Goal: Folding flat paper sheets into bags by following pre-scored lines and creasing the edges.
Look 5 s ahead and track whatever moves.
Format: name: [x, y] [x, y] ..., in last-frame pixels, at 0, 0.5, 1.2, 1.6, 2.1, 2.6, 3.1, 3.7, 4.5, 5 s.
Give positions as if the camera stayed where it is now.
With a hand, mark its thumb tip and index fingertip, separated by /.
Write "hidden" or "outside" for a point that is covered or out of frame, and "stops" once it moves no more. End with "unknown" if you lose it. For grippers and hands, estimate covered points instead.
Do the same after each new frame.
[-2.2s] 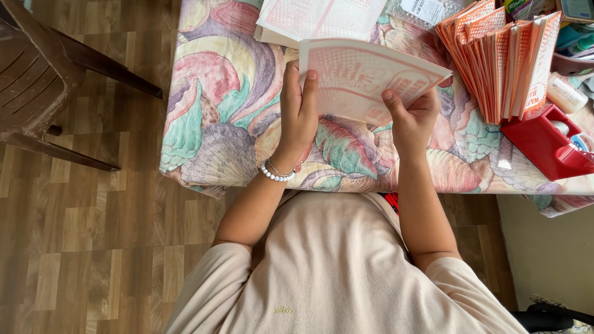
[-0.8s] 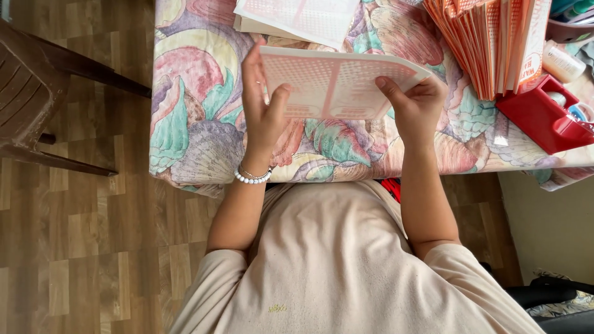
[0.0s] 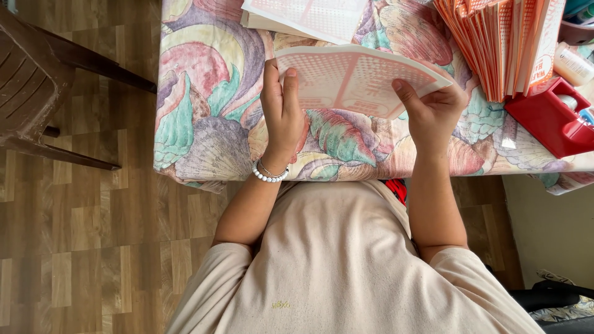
pink-printed white paper sheet: [357, 82] [355, 87] [351, 75] [351, 74] [352, 74] [357, 94] [357, 131] [353, 128] stops
left hand: [289, 72]/[289, 85] [289, 76]/[296, 76] [286, 76]/[290, 73] [287, 76]/[290, 69] [292, 77]/[293, 78] [296, 95]/[296, 106] [309, 97]/[316, 92] [298, 90]/[310, 86] [304, 87]/[303, 89] [294, 90]/[305, 89]
right hand: [395, 80]/[407, 72] [390, 87]/[405, 73] [388, 78]/[416, 48] [353, 72]/[369, 37] [367, 37]/[341, 36] [364, 51]/[357, 53] [354, 83]/[347, 83] [362, 79]/[352, 82] [378, 74]/[370, 73] [398, 79]/[376, 81]

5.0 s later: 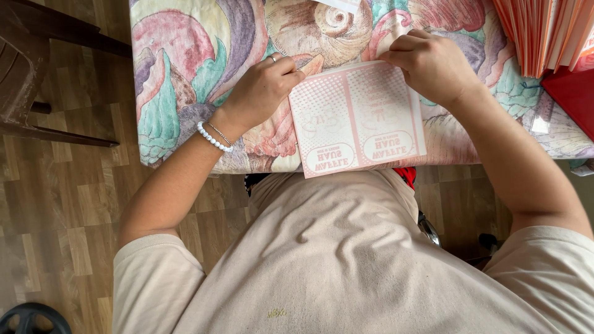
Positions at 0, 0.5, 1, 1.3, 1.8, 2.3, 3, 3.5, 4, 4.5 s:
left hand: [289, 78]/[302, 76] [301, 82]/[310, 83] [298, 75]/[302, 84] [296, 75]/[290, 91] [296, 79]/[290, 91] [290, 83]/[281, 98] [315, 100]/[330, 67] [319, 102]/[333, 70] [323, 100]/[338, 70] [327, 96]/[347, 69]
right hand: [413, 59]/[386, 61] [398, 65]/[394, 69] [388, 72]/[337, 66] [381, 74]/[337, 69] [379, 74]/[326, 71] [379, 74]/[324, 71] [379, 75]/[344, 63] [379, 75]/[354, 62] [384, 73]/[354, 64] [391, 68]/[389, 65]

